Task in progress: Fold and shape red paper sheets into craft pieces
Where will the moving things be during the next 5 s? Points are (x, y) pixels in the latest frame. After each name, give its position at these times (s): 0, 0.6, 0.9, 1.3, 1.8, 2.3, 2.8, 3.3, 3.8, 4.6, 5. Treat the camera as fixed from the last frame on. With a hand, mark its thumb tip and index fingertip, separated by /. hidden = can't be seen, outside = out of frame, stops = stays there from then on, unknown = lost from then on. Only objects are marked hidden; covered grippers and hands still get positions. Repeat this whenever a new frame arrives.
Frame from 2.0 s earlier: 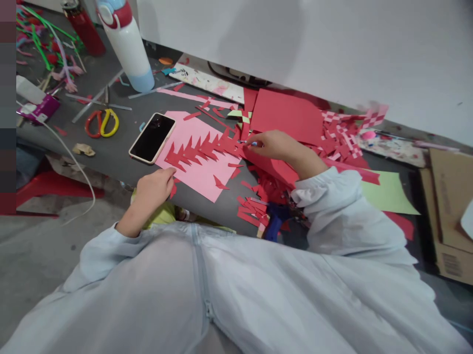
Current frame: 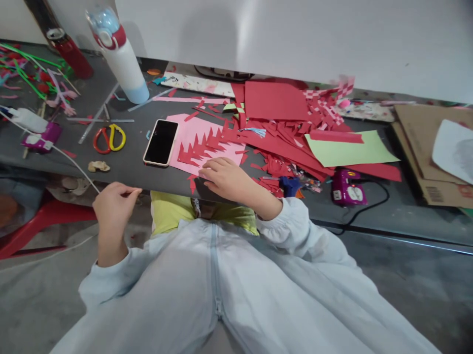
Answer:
red zigzag paper cutout with tassel: (211, 144) (211, 144) (211, 144) (211, 144) (211, 144) (212, 136) (232, 113) (310, 35) outside (291, 93) (290, 99)
left hand: (137, 189)/(137, 193) (129, 212)/(127, 222) (133, 189)/(130, 195) (171, 168)/(169, 166) (189, 160)/(175, 159) (186, 158)/(177, 153) (200, 120)/(193, 123) (314, 4)/(298, 21) outside (268, 73)/(259, 76) (246, 80)/(238, 81)
right hand: (206, 181)/(200, 176) (197, 182)/(190, 183) (211, 171)/(206, 174) (229, 170)/(234, 182) (235, 170)/(240, 182) (238, 169)/(243, 181) (243, 169)/(244, 180) (252, 170)/(251, 181) (268, 176)/(272, 190) (262, 174)/(265, 186) (261, 172)/(268, 185)

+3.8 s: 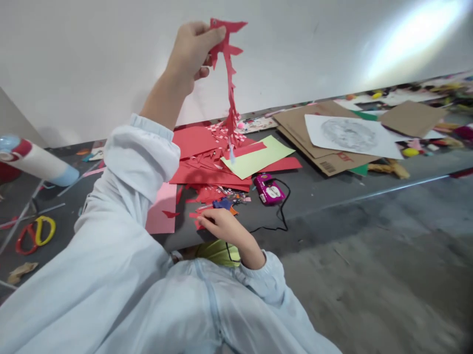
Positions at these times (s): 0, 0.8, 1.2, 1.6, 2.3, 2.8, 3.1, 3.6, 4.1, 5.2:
red zigzag paper cutout with tassel: (230, 77) (201, 140) (203, 146) stops
red rectangular paper sheet: (194, 140) (194, 140) (194, 140) (186, 144) (165, 146) (102, 162) (118, 212) (138, 225) (140, 230) (73, 247)
left hand: (221, 35)/(216, 48) (179, 132)/(176, 135) (167, 140)/(163, 142) (171, 143)/(168, 146) (151, 137)/(148, 136) (98, 157)/(98, 160) (112, 218)/(115, 217) (148, 243)/(153, 251) (129, 247)/(135, 255) (79, 261)/(77, 254)
right hand: (198, 218)/(207, 229) (197, 216)/(204, 225) (194, 215)/(203, 225) (195, 217)/(204, 226) (189, 224)/(200, 231) (178, 222)/(187, 233) (166, 233)/(165, 238) (162, 232)/(174, 238) (165, 238)/(180, 243) (168, 248)/(168, 251)

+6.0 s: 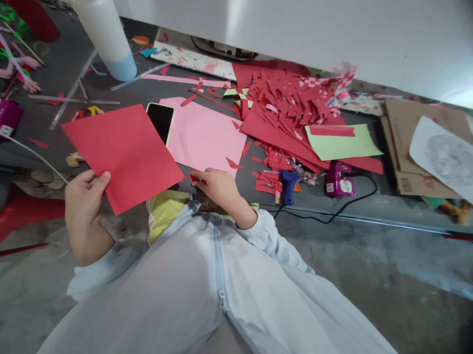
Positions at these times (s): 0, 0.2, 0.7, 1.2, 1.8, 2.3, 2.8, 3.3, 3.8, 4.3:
red rectangular paper sheet: (127, 154) (136, 153) (170, 146) (179, 142) (182, 148) (190, 153) (196, 157) (202, 161) (208, 146) (214, 154)
small jagged red paper scrap: (194, 178) (202, 183) (259, 178) hidden hidden hidden hidden hidden hidden hidden
small triangular red paper scrap: (232, 163) (232, 163) (232, 163) (233, 161) (244, 163) hidden hidden hidden hidden hidden
left hand: (115, 175)/(109, 167) (121, 172)/(116, 164) (151, 157)/(146, 150) (161, 155)/(157, 147) (165, 158)/(160, 153) (172, 160)/(168, 155) (178, 161)/(174, 156) (185, 165)/(181, 158) (213, 164)/(202, 156) (197, 190)/(194, 187)
right hand: (193, 182)/(192, 177) (205, 185)/(203, 185) (258, 178)/(256, 175) (231, 171)/(226, 168) (245, 165)/(246, 163) (248, 157)/(244, 150) (250, 156)/(248, 145) (256, 157)/(254, 153) (217, 179)/(221, 174) (230, 179)/(228, 181)

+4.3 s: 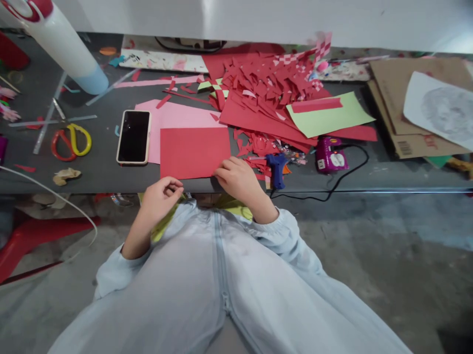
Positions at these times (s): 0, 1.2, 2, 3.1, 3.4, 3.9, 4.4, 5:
red rectangular paper sheet: (195, 152) (196, 159) (204, 163) stops
left hand: (183, 190)/(180, 188) (189, 190)/(189, 188) (200, 207)/(198, 188) (193, 208)/(191, 189) (192, 206)/(187, 188) (192, 205)/(186, 187) (196, 203)/(193, 189) (193, 206)/(188, 187)
right hand: (216, 174)/(216, 177) (195, 185)/(197, 185) (203, 179)/(205, 182) (196, 181)/(200, 183) stops

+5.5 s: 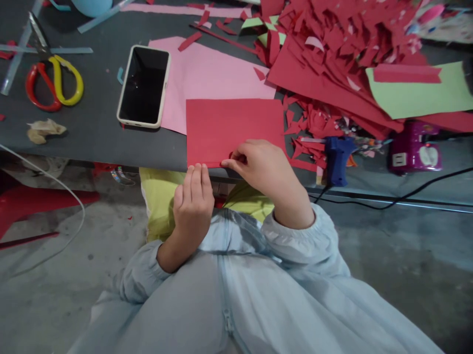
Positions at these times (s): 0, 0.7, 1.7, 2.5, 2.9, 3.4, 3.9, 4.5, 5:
left hand: (210, 190)/(207, 165) (208, 187)/(219, 167) (215, 187)/(210, 163) (218, 188)/(222, 164) (217, 188)/(218, 163) (218, 187)/(228, 163) (214, 187)/(207, 162) (213, 185)/(210, 161) (212, 184)/(223, 162)
right hand: (224, 161)/(232, 165) (224, 160)/(232, 166) (232, 161)/(240, 167) (235, 161)/(241, 166) (242, 161)/(251, 168) stops

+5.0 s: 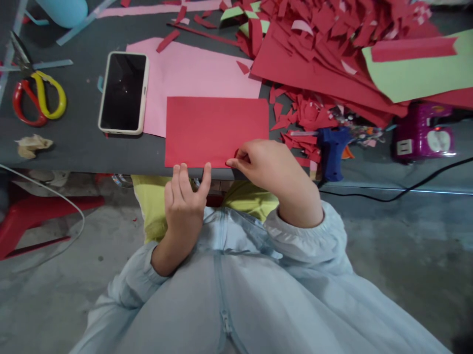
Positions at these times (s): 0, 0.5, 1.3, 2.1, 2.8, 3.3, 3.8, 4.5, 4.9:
left hand: (201, 187)/(208, 165) (220, 190)/(222, 167) (221, 188)/(220, 164) (219, 186)/(215, 163) (224, 188)/(234, 165) (226, 185)/(244, 165) (230, 183)/(254, 162) (229, 183)/(258, 161) (234, 184)/(262, 161)
right hand: (229, 161)/(238, 166) (230, 161)/(238, 165) (251, 160)/(261, 162) (237, 160)/(244, 163) (253, 158)/(262, 165) (254, 158)/(263, 163) (269, 182)/(255, 166) (274, 181)/(263, 164) (276, 182)/(265, 164)

